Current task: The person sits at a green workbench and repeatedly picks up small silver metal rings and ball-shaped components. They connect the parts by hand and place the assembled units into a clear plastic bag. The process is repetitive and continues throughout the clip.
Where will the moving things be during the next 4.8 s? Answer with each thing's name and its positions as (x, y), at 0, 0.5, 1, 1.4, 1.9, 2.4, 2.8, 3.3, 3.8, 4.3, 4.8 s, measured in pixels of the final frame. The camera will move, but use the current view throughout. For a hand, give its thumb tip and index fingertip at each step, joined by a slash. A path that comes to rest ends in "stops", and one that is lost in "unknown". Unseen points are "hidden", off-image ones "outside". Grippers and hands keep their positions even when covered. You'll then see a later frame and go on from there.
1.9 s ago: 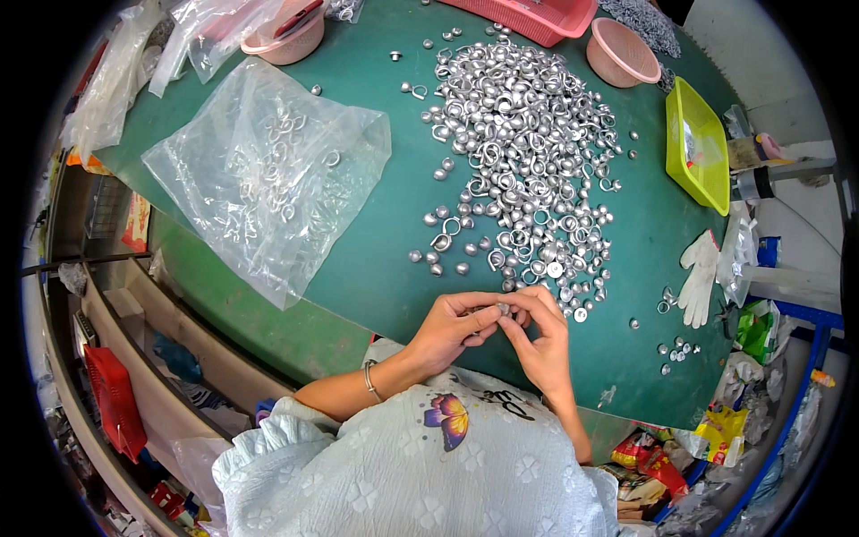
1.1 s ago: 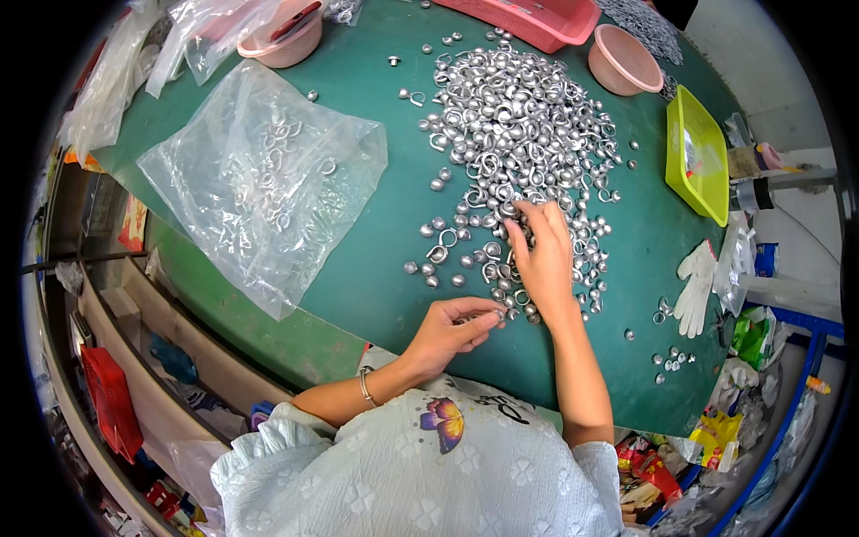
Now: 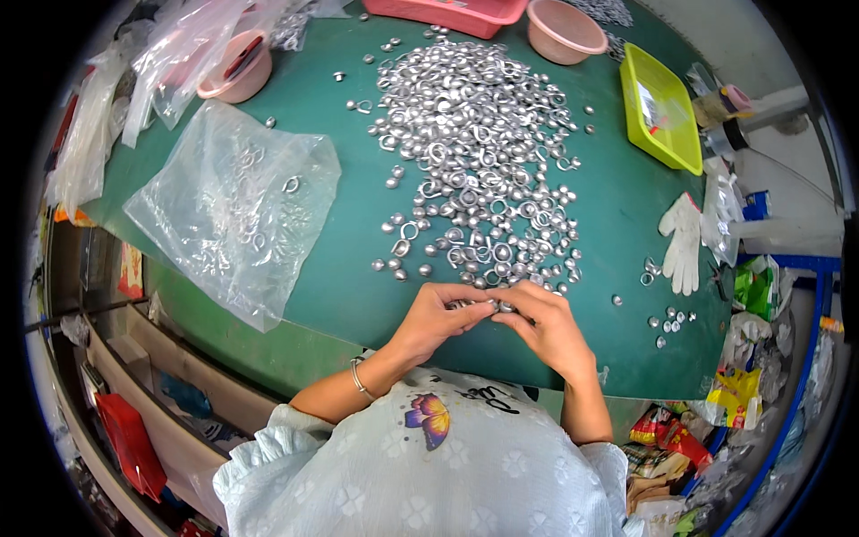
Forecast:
small bunch of silver caps: (502, 306) (616, 312) (599, 277) (588, 265) (625, 249) (644, 202) stops
silver domed cap: hidden hidden hidden hidden hidden hidden hidden hidden hidden (573, 247) (654, 215)
left hand: (486, 306)/(491, 304) (514, 321)/(514, 325) (504, 315)/(506, 321) (512, 316)/(514, 320) (505, 315)/(508, 317) (499, 315)/(504, 315) (503, 318)/(508, 316) stops
right hand: (499, 319)/(493, 293) (608, 316)/(615, 306) (590, 280)/(596, 269) (580, 271)/(586, 259) (618, 253)/(626, 247) (641, 204)/(648, 201) (630, 210)/(643, 204) (557, 234)/(562, 218) (568, 253)/(569, 239) (567, 256)/(571, 248) (653, 215)/(659, 217)

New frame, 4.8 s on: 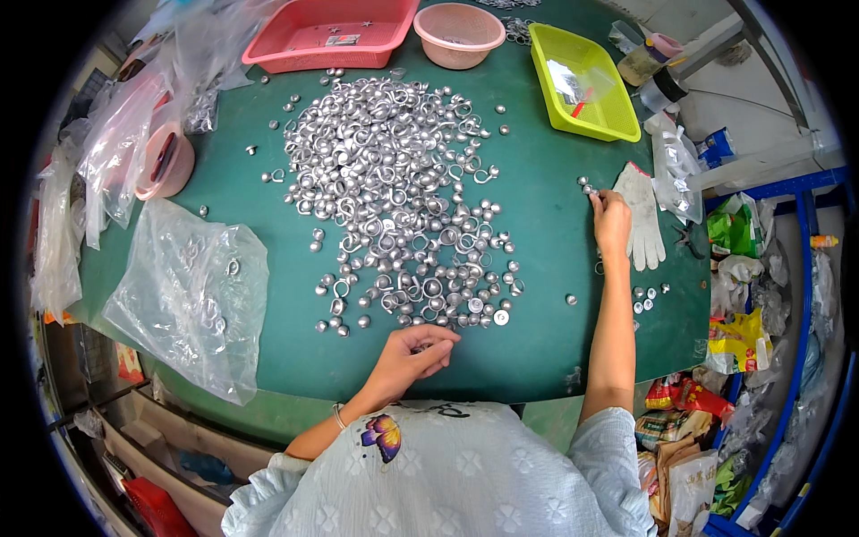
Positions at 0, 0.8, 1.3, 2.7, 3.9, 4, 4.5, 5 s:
bunch of silver rings: hidden (439, 365) (438, 370) (432, 379) (438, 396) stops
silver domed cap: hidden (481, 333) (490, 315) hidden hidden hidden hidden hidden
flat-backed silver cap: (501, 317) (501, 317) (501, 317) (501, 317) (501, 317) (501, 317) (585, 316) (643, 325)
left hand: (449, 344)/(457, 340) (449, 337)/(475, 335) (451, 344)/(469, 350) (448, 354)/(465, 356) (457, 374)/(469, 375) stops
right hand: (596, 196)/(602, 195) (472, 346)/(479, 323) (485, 322)/(490, 310) (467, 307)/(467, 298) (647, 318)/(653, 321) (590, 312)/(597, 310) (588, 314)/(590, 313) (648, 329)/(651, 329)

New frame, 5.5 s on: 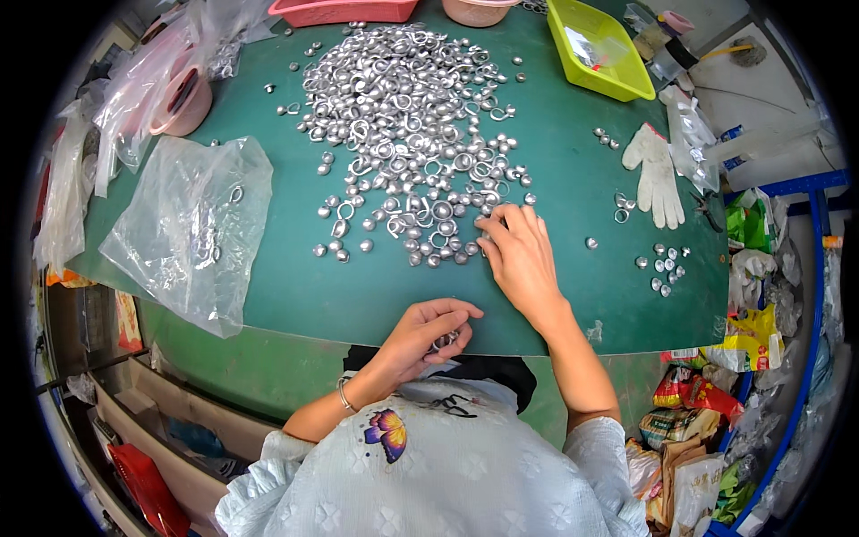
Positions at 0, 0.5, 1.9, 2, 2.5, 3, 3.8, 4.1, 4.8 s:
bunch of silver rings: (446, 340) (439, 341) (440, 343) (438, 343) (437, 343) (434, 339) (424, 322) (410, 312) (397, 293)
silver domed cap: hidden hidden (463, 210) (461, 211) (590, 148) hidden hidden hidden hidden
silver ring with ball: hidden hidden hidden hidden hidden hidden hidden (413, 172) (427, 230)
left hand: (463, 314)/(478, 317) (456, 314)/(476, 316) (456, 315)/(476, 318) (456, 315)/(476, 319) (455, 315)/(476, 319) (453, 310)/(476, 317) (440, 289)/(463, 296) (421, 278)/(445, 282) (393, 250)/(428, 256)
right hand: (488, 241)/(486, 227) (539, 235)/(541, 228) (467, 218)/(464, 207) (465, 216)/(463, 206) (588, 149)/(600, 133) (577, 115)/(586, 122) (420, 168)/(414, 155) (418, 184)/(409, 165) (440, 224)/(427, 209)

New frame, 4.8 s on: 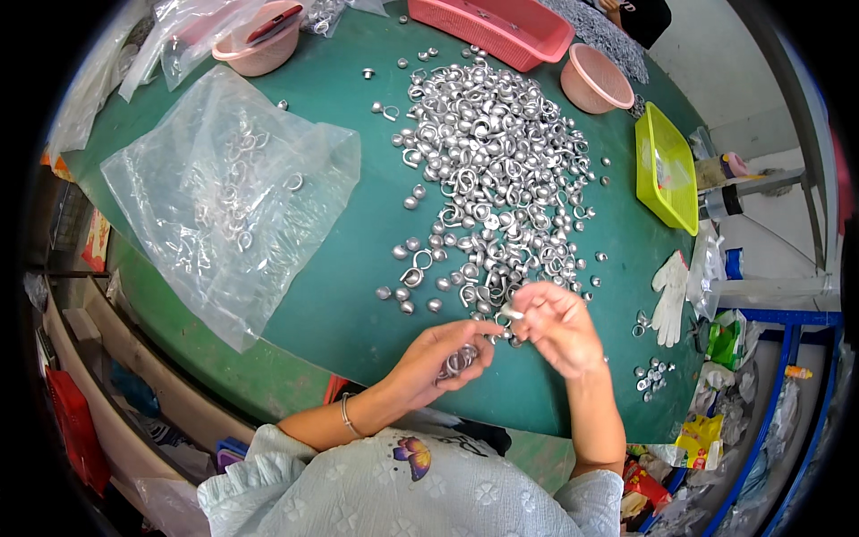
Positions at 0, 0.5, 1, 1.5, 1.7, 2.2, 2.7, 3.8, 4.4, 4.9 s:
bunch of silver rings: (459, 361) (464, 353) (470, 355) (481, 375) (483, 377) (458, 363) (466, 372) (455, 375) (453, 379) (464, 375)
silver ring with ball: (510, 314) (482, 334) (486, 341) hidden hidden hidden hidden hidden hidden hidden
silver domed cap: hidden hidden (517, 315) (507, 358) (521, 356) (669, 383) hidden hidden hidden hidden
left hand: (469, 320)/(497, 334) (475, 310)/(506, 322) (484, 340)/(498, 317) (497, 362)/(514, 340) (497, 352)/(510, 329) (467, 323)/(485, 332) (482, 339)/(494, 348) (473, 344)/(489, 345) (470, 346)/(487, 349) (475, 341)/(495, 348)
right hand: (526, 314)/(515, 293) (538, 267)/(539, 247) (517, 322)/(520, 302) (499, 371)/(511, 353) (513, 368)/(529, 360) (668, 385)/(672, 387) (680, 367)/(684, 364) (600, 333)/(601, 314) (624, 319)/(631, 305) (544, 280)/(562, 259)

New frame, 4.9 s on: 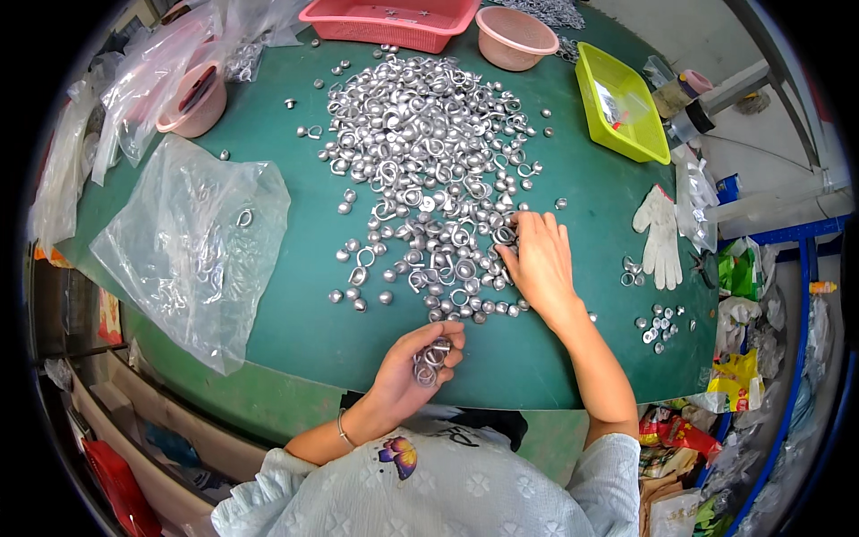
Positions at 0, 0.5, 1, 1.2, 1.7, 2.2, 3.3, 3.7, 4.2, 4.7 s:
bunch of silver rings: (431, 361) (431, 356) (452, 349) (436, 355) (429, 356) (436, 360) (442, 358) (438, 361) (434, 360) (432, 354)
silver ring with ball: (506, 235) (519, 244) (470, 322) (454, 343) (450, 333) hidden hidden hidden hidden hidden
silver ring with ball: hidden hidden hidden hidden (503, 295) (490, 331) (497, 334) (499, 337) stops
left hand: (434, 325)/(458, 329) (437, 323)/(464, 306) (455, 313)/(483, 302) (436, 335)/(465, 310) (425, 326)/(465, 309) (441, 347)/(474, 311) (455, 349)/(477, 310) (448, 352)/(473, 309) (448, 349)/(473, 312) (450, 365)/(464, 306)
right hand: (505, 250)/(517, 223) (524, 243)/(520, 229) (522, 287)/(520, 269) (516, 293)/(516, 280) (510, 301)/(511, 292) (499, 329)/(488, 316) (501, 333)/(492, 314) (503, 334)/(496, 322) (497, 338)/(495, 326) (496, 342)/(490, 329)

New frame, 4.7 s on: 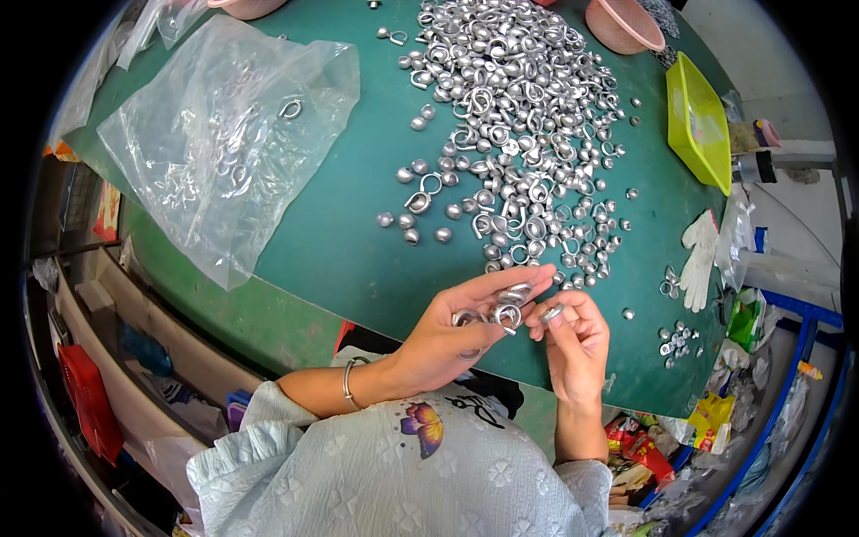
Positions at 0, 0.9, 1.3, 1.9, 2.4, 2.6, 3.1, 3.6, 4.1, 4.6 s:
bunch of silver rings: (493, 313) (492, 315) (491, 312) (490, 315) (474, 323) (471, 322) (482, 315) (472, 314) stops
silver ring with ball: (552, 313) (518, 313) (518, 310) (510, 316) hidden hidden hidden hidden hidden hidden
silver ring with ball: hidden hidden hidden hidden hidden hidden (552, 204) (557, 230) (551, 267) (551, 261)
left hand: (515, 331)/(537, 268) (500, 307)/(531, 261) (498, 306)/(528, 257) (487, 315)/(521, 265) (496, 286)/(511, 283) (487, 286)/(507, 283) (503, 304)/(520, 287) (501, 289)/(513, 287) (499, 288)/(514, 286) (493, 286)/(506, 286)
right hand: (552, 315)/(550, 299) (538, 325)/(554, 311) (550, 324)/(562, 308) (516, 334)/(534, 316) (531, 204)/(549, 189) (555, 205)/(566, 196) (542, 198)/(551, 190) (575, 227)/(549, 214) (569, 268)/(540, 253) (561, 267)/(548, 246)

